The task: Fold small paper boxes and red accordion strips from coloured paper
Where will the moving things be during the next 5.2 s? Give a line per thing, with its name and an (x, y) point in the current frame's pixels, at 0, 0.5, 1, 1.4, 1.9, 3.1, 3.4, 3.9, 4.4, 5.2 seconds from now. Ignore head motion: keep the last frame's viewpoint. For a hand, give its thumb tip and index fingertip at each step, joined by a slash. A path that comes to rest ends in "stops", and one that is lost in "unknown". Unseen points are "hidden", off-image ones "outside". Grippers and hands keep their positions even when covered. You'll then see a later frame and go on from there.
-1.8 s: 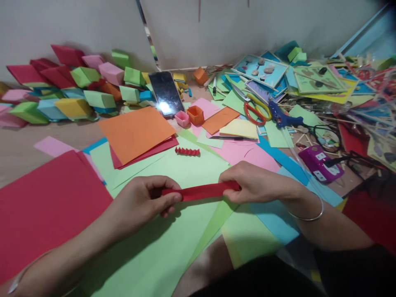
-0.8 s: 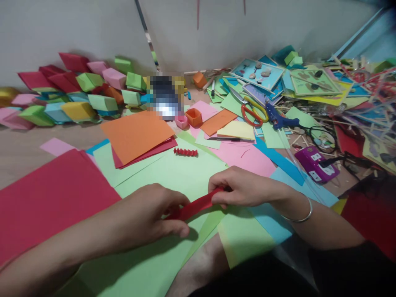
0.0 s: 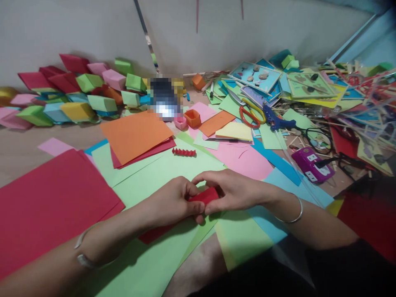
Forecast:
red paper strip: (189, 208) (198, 189) (203, 171) (191, 178) (185, 183) (190, 179) stops
left hand: (210, 211)/(205, 223) (189, 203)/(178, 216) (147, 173)/(150, 173) (167, 181)/(169, 182) (158, 195)/(170, 198) (174, 186)/(168, 196) (171, 185)/(167, 196) (170, 183)/(167, 192) (167, 182)/(168, 192) (179, 189)/(192, 185)
right hand: (204, 211)/(192, 190) (221, 190)/(210, 174) (223, 178)/(219, 169) (211, 183)/(207, 173) (205, 175)/(201, 178) (203, 181)/(211, 183) (204, 180)/(212, 181) (205, 179)/(212, 181) (209, 179)/(215, 179) (216, 193)/(213, 188)

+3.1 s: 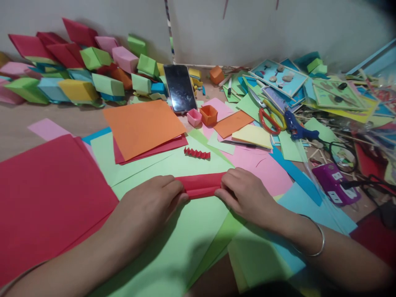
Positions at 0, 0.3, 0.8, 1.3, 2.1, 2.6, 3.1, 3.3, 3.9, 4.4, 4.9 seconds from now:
red paper strip: (201, 186) (202, 186) (201, 185) (203, 184) (203, 186) (204, 185) (199, 188) (198, 189) (201, 189) (202, 193) (191, 215)
left hand: (184, 192)/(175, 202) (180, 191)/(175, 202) (180, 188)/(175, 198) (177, 187)/(176, 198) (190, 196)/(203, 192) (194, 200)/(202, 195) (177, 214)/(191, 206) (158, 219)/(175, 210) (149, 206)/(154, 207) (178, 178)/(181, 161) (186, 197)/(200, 181)
right hand: (216, 189)/(225, 193) (216, 187)/(225, 189) (218, 187)/(225, 190) (221, 187)/(229, 188) (231, 206)/(226, 198) (229, 208)/(222, 201) (227, 206)/(226, 210) (231, 205)/(228, 210) (229, 204)/(226, 209) (220, 194)/(219, 201) (223, 191)/(210, 183)

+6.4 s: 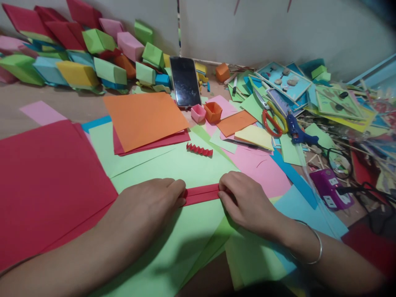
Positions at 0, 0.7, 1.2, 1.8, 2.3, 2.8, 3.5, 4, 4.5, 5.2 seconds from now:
red paper strip: (200, 195) (200, 194) (199, 194) (199, 194) (197, 195) (196, 196) (200, 199) (204, 197) (205, 204) (206, 183)
left hand: (177, 196)/(171, 208) (179, 194)/(172, 205) (178, 194)/(173, 204) (205, 197)/(176, 203) (179, 202)/(153, 201) (165, 193)/(160, 200) (170, 213)/(177, 222) (180, 202)/(184, 209) (196, 203)/(195, 207) (181, 178)/(179, 184)
right hand: (223, 190)/(225, 196) (231, 213)/(229, 214) (218, 215)/(209, 206) (215, 218)/(208, 209) (217, 218)/(214, 218) (218, 215)/(218, 224) (224, 195)/(221, 202) (220, 196)/(220, 199) (211, 201)/(215, 208) (228, 185)/(230, 190)

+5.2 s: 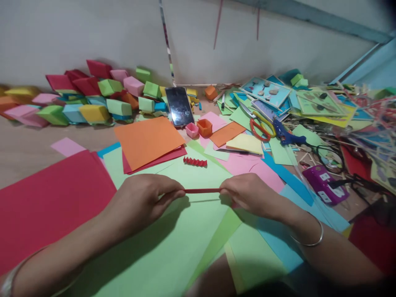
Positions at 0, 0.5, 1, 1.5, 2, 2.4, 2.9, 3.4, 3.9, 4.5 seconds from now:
red paper strip: (203, 191) (208, 189) (221, 220) (204, 202) (204, 199) (207, 194) (209, 197) (192, 173) (180, 163) (185, 164)
thin dark cutter blade: (233, 151) (233, 151) (233, 151) (233, 151) (233, 151) (233, 151) (233, 151) (227, 150) (214, 160) (209, 168)
left hand: (180, 188)/(179, 193) (182, 179)/(181, 185) (199, 204)/(193, 211) (199, 204)/(204, 209) (201, 209)/(207, 204) (191, 195)/(196, 198) (191, 201)/(200, 195) (182, 180)/(185, 179) (183, 175)/(182, 174) (186, 176)/(184, 175)
right hand: (224, 190)/(226, 195) (236, 195)/(232, 206) (225, 225)/(218, 230) (211, 201)/(224, 213) (212, 198)/(223, 211) (207, 207)/(207, 186) (208, 200)/(211, 202) (239, 153)/(234, 155) (225, 163)/(215, 164) (215, 172)/(207, 174)

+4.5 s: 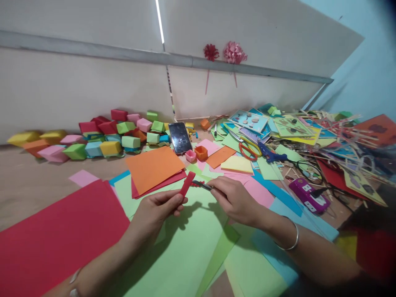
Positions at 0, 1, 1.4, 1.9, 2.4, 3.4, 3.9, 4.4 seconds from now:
red paper strip: (186, 185) (193, 190) (204, 205) (202, 209) (202, 229) (195, 214) (184, 206) (185, 206)
thin dark cutter blade: (206, 186) (222, 175) (213, 189) (225, 187) (214, 197) (228, 169) (223, 169) (194, 198)
left hand: (187, 194)/(185, 195) (185, 199)/(187, 200) (194, 215)/(199, 214) (194, 217)/(199, 219) (204, 235)/(207, 223) (199, 207)/(196, 215) (190, 197)/(188, 203) (192, 197)/(190, 203)
right hand: (211, 189)/(204, 192) (208, 198)/(206, 182) (195, 213)/(201, 202) (207, 202)/(207, 201) (202, 214)/(203, 215) (200, 204)/(198, 205) (232, 171)/(229, 175) (204, 200)/(198, 206)

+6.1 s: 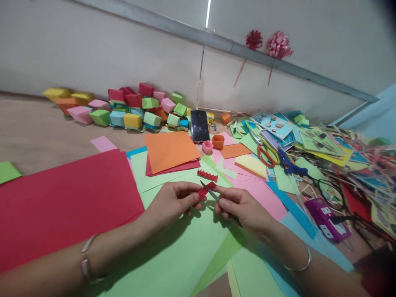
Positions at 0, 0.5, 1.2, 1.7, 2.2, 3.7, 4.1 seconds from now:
red paper strip: (205, 191) (206, 192) (206, 197) (202, 199) (209, 209) stops
thin dark cutter blade: (213, 194) (211, 195) (212, 191) (211, 197) (218, 216) hidden hidden
left hand: (207, 196)/(206, 193) (207, 195)/(206, 193) (211, 203)/(210, 192) (210, 199)/(207, 196) (209, 212)/(202, 197) (215, 212)/(212, 215) (218, 213)/(213, 216)
right hand: (215, 204)/(206, 188) (213, 204)/(205, 193) (223, 199)/(209, 187) (219, 201)/(207, 189) (214, 210)/(206, 210) (219, 209)/(215, 212) (217, 207)/(213, 212)

